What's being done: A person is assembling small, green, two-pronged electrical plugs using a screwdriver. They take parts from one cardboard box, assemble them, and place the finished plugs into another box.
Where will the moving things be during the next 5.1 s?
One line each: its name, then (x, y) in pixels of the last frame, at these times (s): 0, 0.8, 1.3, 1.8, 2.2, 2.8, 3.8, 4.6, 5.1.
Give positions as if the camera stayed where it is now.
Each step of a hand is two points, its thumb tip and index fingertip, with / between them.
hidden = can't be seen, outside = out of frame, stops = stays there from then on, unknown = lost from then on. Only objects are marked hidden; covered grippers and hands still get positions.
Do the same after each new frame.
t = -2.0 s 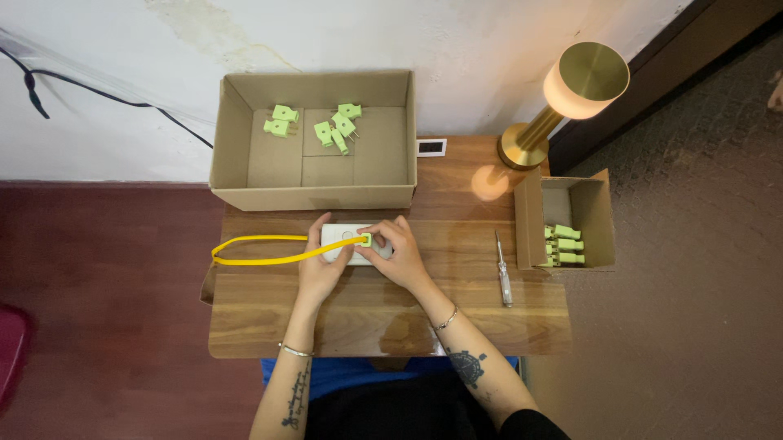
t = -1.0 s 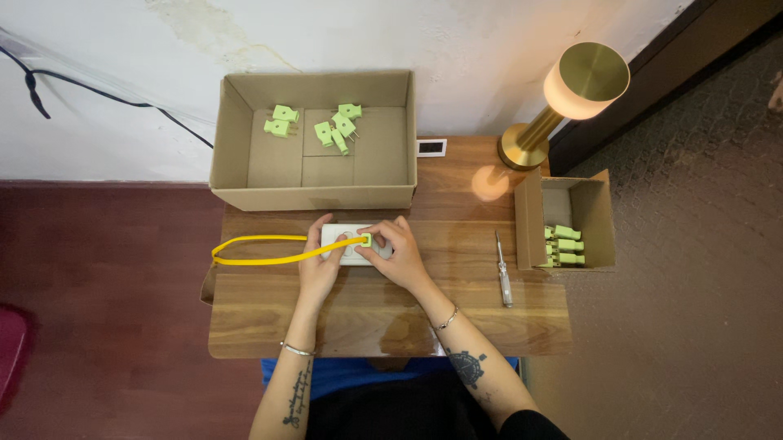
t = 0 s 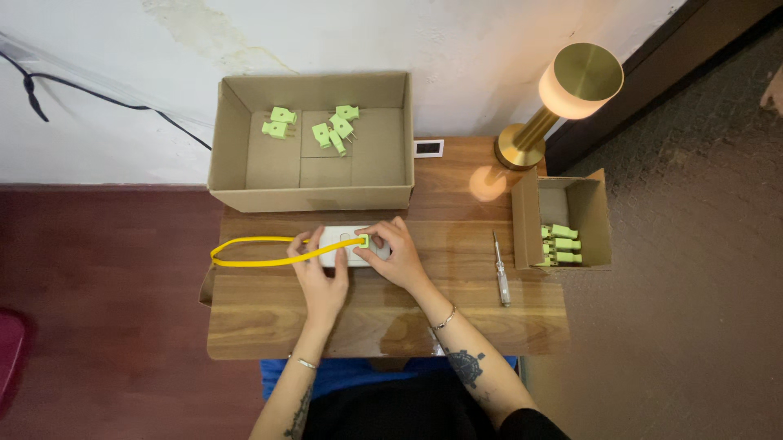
green two-pronged plug on yellow cord: (363, 241) (361, 241) (361, 241) (361, 242) (362, 240) (378, 273) (453, 266) (444, 266) (444, 267)
left hand: (342, 249)/(323, 226) (364, 262)/(340, 228) (364, 262)/(340, 229) (366, 262)/(342, 228) (367, 261)/(341, 228) (367, 283)/(361, 266) (448, 274)/(443, 259) (442, 279)/(438, 261) (442, 275)/(440, 257)
right hand: (353, 252)/(357, 234) (354, 253)/(357, 233) (355, 251)/(357, 234) (355, 249)/(357, 236) (356, 248)/(357, 233) (368, 284)/(371, 265) (464, 280)/(462, 261) (493, 282)/(513, 278) (502, 291)/(511, 290)

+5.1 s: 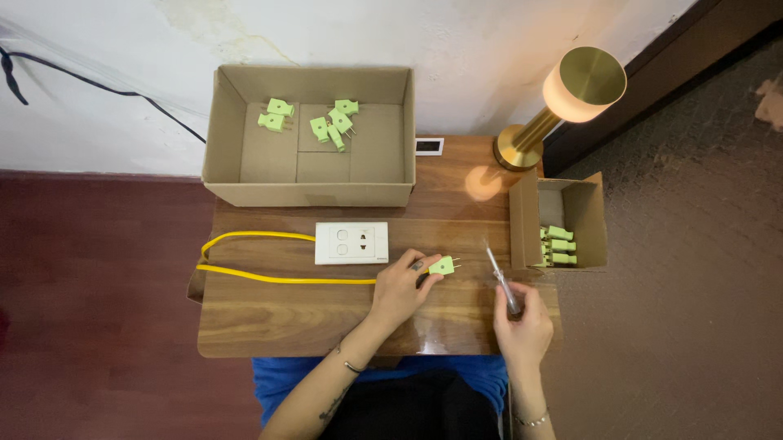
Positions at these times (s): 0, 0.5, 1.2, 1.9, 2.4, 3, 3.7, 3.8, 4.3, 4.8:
clear-handled screwdriver: (502, 279) (468, 288) (465, 289) (466, 290) (461, 286) (465, 290) (463, 290) (461, 289) (464, 289) (473, 285)
right hand: (501, 290)/(510, 289) (479, 300)/(482, 295) (470, 301)/(480, 287) (470, 293)/(478, 298) (466, 294)/(471, 301) (458, 298)/(474, 294) (457, 292)/(464, 288) (456, 292)/(462, 289) (461, 289)/(459, 288) (479, 289)/(482, 277)

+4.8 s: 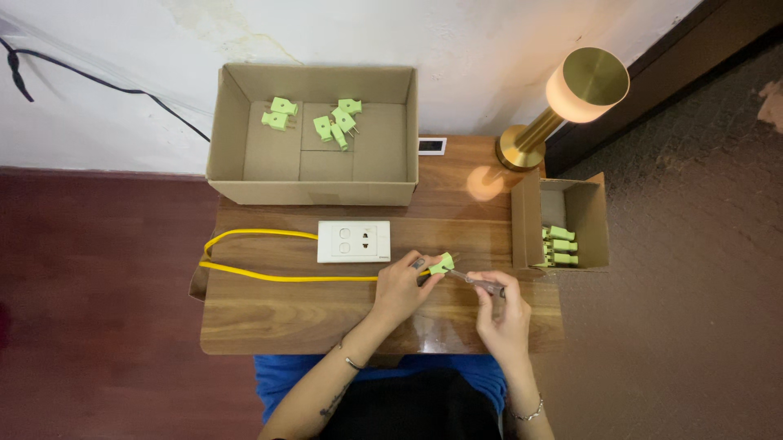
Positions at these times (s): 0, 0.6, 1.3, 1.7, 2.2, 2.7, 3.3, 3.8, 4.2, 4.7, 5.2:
right hand: (481, 288)/(484, 276) (483, 285)/(485, 286) (479, 282)/(481, 283) (465, 286)/(481, 290) (476, 287)/(475, 285) (472, 299)/(489, 291) (474, 294)/(474, 289) (470, 293)/(490, 288) (480, 287)/(480, 282) (471, 293)/(484, 283) (484, 291)/(481, 278)

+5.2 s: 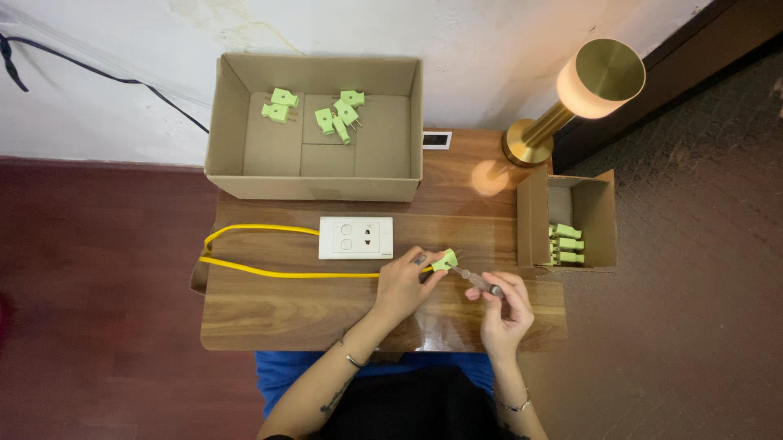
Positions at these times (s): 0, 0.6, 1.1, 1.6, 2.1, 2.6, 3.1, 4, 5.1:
right hand: (489, 290)/(486, 277) (482, 293)/(499, 286) (494, 292)/(489, 280) (487, 299)/(493, 288) (480, 289)/(499, 292) (490, 297)/(485, 288) (499, 299)/(492, 285) stops

